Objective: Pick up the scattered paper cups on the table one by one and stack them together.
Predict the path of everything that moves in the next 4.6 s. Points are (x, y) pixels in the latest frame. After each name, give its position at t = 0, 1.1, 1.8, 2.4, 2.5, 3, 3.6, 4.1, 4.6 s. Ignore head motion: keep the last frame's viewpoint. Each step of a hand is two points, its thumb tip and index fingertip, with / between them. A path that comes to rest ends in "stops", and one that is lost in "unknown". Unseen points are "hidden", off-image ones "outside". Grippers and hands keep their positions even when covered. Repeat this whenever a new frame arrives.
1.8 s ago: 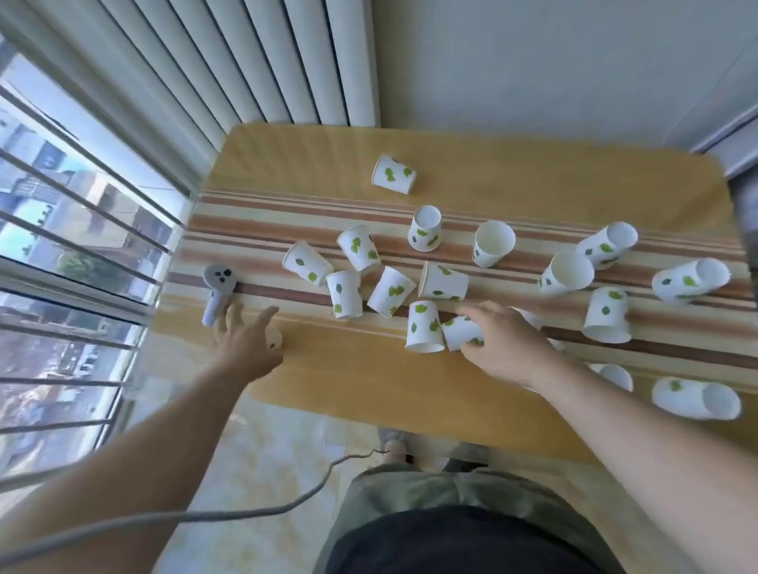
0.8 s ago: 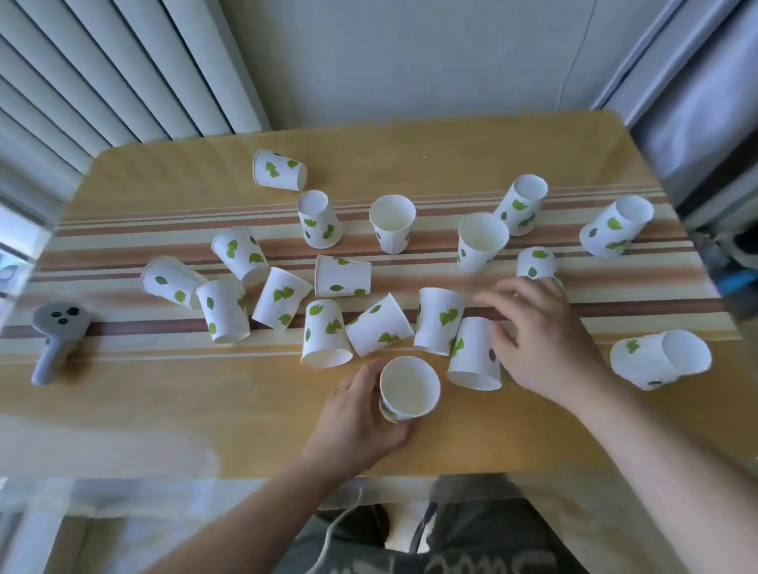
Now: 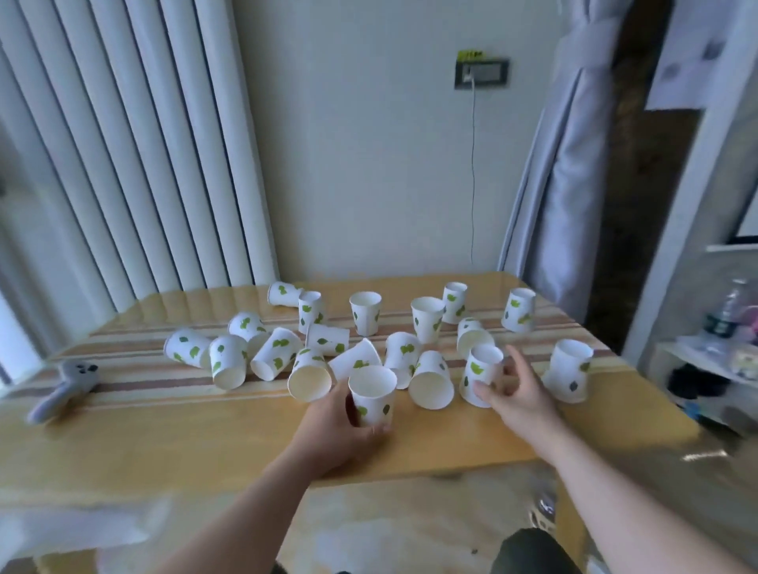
leaf-print paper cup: (482, 375) (463, 341) (379, 369) hidden hidden hidden hidden hidden hidden
leaf-print paper cup: (431, 380) (431, 380) (431, 380) (450, 372) (455, 359) (411, 369) (408, 375) hidden hidden
leaf-print paper cup: (568, 370) (568, 370) (568, 370) (568, 370) (568, 370) (568, 370) (568, 370) (467, 386) (422, 344)
left hand: (393, 430)/(367, 383) (402, 408)/(374, 368) (390, 398)/(377, 372) (391, 403)/(378, 374) (392, 404)/(378, 373) (398, 417)/(387, 364) (397, 415)/(387, 363) (395, 415)/(384, 371) (395, 413)/(384, 372)
right hand: (468, 388)/(503, 342) (444, 360)/(466, 318) (406, 387)/(416, 330) (434, 396)/(441, 363) (445, 372)/(454, 343) (395, 370)/(399, 338) (532, 352)/(538, 322) (454, 407)/(474, 375) (415, 355)/(434, 328)

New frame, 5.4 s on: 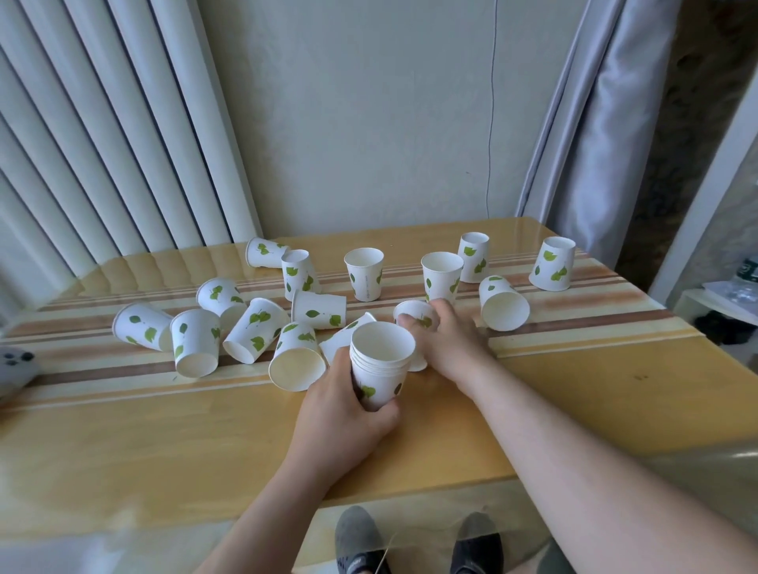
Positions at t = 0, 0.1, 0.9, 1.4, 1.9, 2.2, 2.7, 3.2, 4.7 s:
leaf-print paper cup: (378, 381) (380, 380) (386, 379) (437, 350) (434, 343) (433, 342) (431, 344) (374, 331) (384, 331)
leaf-print paper cup: (416, 325) (420, 326) (421, 321) (443, 311) hidden hidden hidden hidden hidden
leaf-print paper cup: (346, 336) (346, 336) (346, 336) (346, 336) (371, 323) (409, 271) (433, 303) hidden hidden
leaf-print paper cup: (296, 356) (296, 356) (296, 356) (296, 356) (296, 356) (296, 356) (294, 358) (292, 359) (376, 292)
left hand: (394, 402)/(369, 374) (394, 401)/(371, 372) (410, 404)/(391, 351) (399, 390)/(389, 367) (376, 338)/(366, 285) (431, 293)/(376, 236) (388, 331)/(360, 264) (266, 388)/(302, 340) (303, 330)/(323, 289)
right hand: (404, 312)/(416, 313) (408, 319)/(423, 317) (414, 345)/(445, 267) (418, 361)/(436, 315) (417, 366)/(440, 321) (417, 365)/(435, 319) (419, 369)/(434, 329) (363, 355)/(381, 323) (373, 354)/(383, 319)

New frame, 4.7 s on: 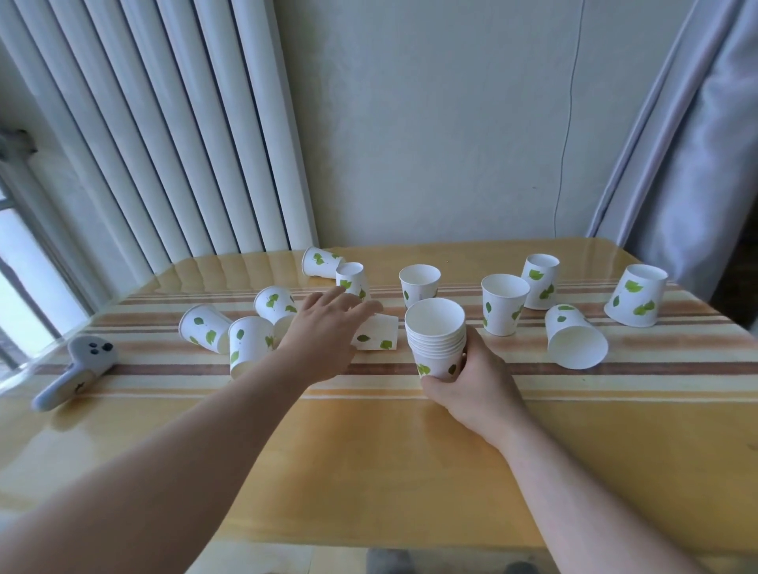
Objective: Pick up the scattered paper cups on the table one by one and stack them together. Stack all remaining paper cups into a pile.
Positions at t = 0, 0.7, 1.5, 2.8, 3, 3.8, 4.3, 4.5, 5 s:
leaf-print paper cup: (438, 357) (438, 356) (433, 357) (396, 334) stops
leaf-print paper cup: (374, 333) (378, 245) (424, 309) hidden hidden hidden hidden hidden hidden
leaf-print paper cup: (250, 343) (250, 343) (250, 343) (250, 343) (252, 337) (360, 257) (388, 282) (389, 290) hidden
leaf-print paper cup: (276, 307) (276, 307) (276, 307) (276, 307) (276, 307) (276, 307) (276, 307) (276, 307) (297, 299)
left hand: (353, 346)/(375, 305) (371, 254)/(355, 237) (318, 335)/(297, 297) (270, 333)/(263, 311) (278, 337)/(233, 318) (388, 274)/(344, 240) (381, 300)/(336, 253) (296, 285)/(275, 266) (317, 304)/(281, 288)
right hand: (425, 382)/(438, 345) (424, 380)/(438, 343) (423, 383)/(437, 356) (382, 359)/(396, 320) stops

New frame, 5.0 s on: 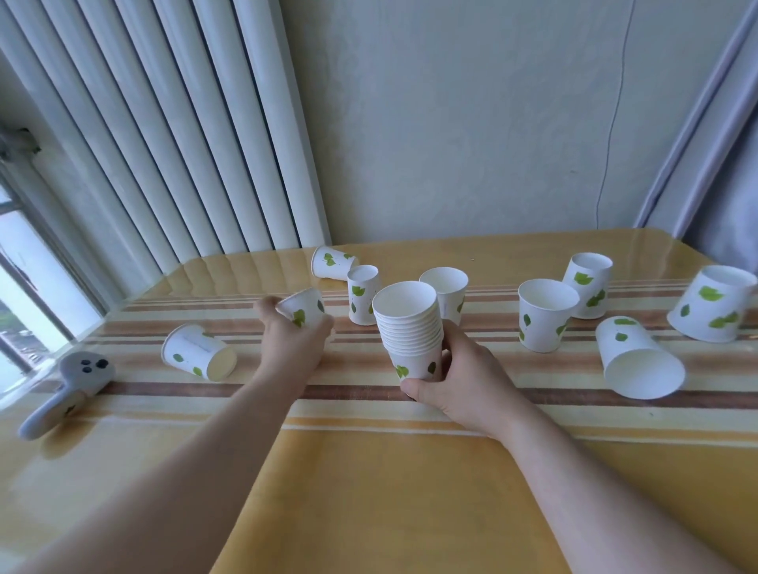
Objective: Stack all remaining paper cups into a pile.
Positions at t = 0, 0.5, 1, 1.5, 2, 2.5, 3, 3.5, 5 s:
leaf-print paper cup: (415, 357) (422, 359) (418, 358) (417, 357) (418, 358) (418, 357) (374, 349) (372, 344) (384, 352)
leaf-print paper cup: (303, 311) (396, 275) (405, 295) hidden hidden hidden hidden hidden hidden
leaf-print paper cup: (198, 353) (198, 353) (198, 353) (180, 367) (360, 214) (413, 280) (363, 288) hidden hidden
leaf-print paper cup: (546, 315) (546, 315) (546, 315) (546, 315) (546, 315) (546, 315) (546, 315) hidden (433, 304)
left hand: (325, 316)/(286, 297) (426, 292)/(376, 238) (263, 321)/(256, 301) (201, 351)/(171, 344) (392, 260)/(323, 179) (424, 335)/(350, 248) (402, 364)/(380, 334) (395, 360)/(374, 318) (404, 379)/(390, 318)
right hand: (402, 387)/(416, 339) (404, 384)/(414, 336) (401, 385)/(414, 335) (403, 388)/(415, 337) (404, 386)/(413, 337) (402, 388)/(411, 336) (473, 353)/(453, 313) (534, 320)/(528, 278) (428, 270)/(436, 252)

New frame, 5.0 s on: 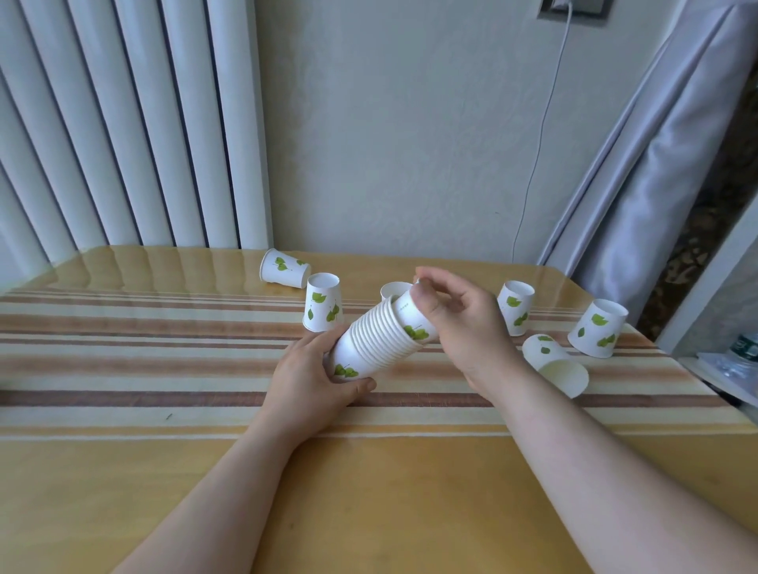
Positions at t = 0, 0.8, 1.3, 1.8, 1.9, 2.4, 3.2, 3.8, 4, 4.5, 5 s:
leaf-print paper cup: (352, 357) (336, 344) (345, 350) (361, 360) (362, 363) (363, 369) (386, 364) (382, 362) stops
leaf-print paper cup: (396, 291) (431, 301) (417, 297) hidden hidden hidden hidden hidden hidden hidden hidden
leaf-print paper cup: (555, 366) (555, 366) (555, 366) (555, 366) (545, 362) (499, 332) (463, 318) hidden hidden hidden hidden
leaf-print paper cup: (513, 308) (513, 308) (513, 308) (513, 308) (513, 308) (513, 308) (513, 308) (514, 333) (505, 339) (492, 299) (466, 306)
left hand: (370, 384)/(360, 325) (345, 370)/(337, 330) (357, 375)/(347, 323) (373, 388)/(363, 331) (376, 390)/(365, 332) (377, 397)/(373, 337) (403, 394)/(392, 332) (403, 396)/(399, 336) (405, 397)/(400, 339) (400, 394)/(390, 333) (383, 393)/(383, 336)
right hand: (418, 281)/(417, 266) (437, 288)/(441, 289) (408, 306)/(417, 288) (524, 362)/(543, 324) (514, 385)/(534, 345) (506, 334)/(514, 309) (515, 314)/(533, 280) (523, 359)/(521, 317) (486, 357)/(518, 338) (482, 306)/(486, 278) (506, 337)/(488, 293)

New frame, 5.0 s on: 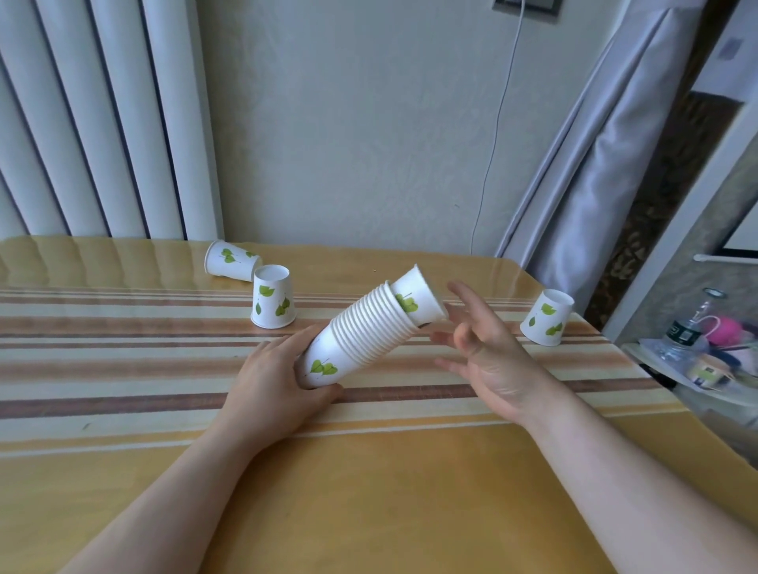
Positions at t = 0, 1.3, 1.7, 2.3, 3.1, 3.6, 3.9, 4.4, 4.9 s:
leaf-print paper cup: (328, 357) (330, 360) (324, 355) (367, 329) stops
leaf-print paper cup: (547, 317) (497, 300) (413, 288) (384, 245) hidden hidden hidden hidden hidden
leaf-print paper cup: (272, 296) (272, 296) (272, 296) (272, 296) (289, 302) (316, 209) (362, 223) (363, 249) hidden
leaf-print paper cup: (232, 262) (232, 262) (232, 262) (232, 262) (232, 262) (232, 262) (232, 262) (232, 262) (269, 255)
left hand: (333, 389)/(332, 331) (336, 393)/(339, 335) (341, 392)/(336, 334) (295, 355)/(296, 337) (290, 323)/(283, 270) (348, 235)/(310, 194) (390, 252)/(361, 180) (250, 276)/(250, 259) (250, 254)/(253, 262)
right hand: (450, 328)/(438, 284) (491, 290)/(521, 276) (397, 311)/(433, 265) (354, 337)/(374, 309) (353, 339)/(370, 302) (354, 335)/(372, 297) (352, 334)/(371, 295) (354, 341)/(368, 305) (353, 343)/(367, 306)

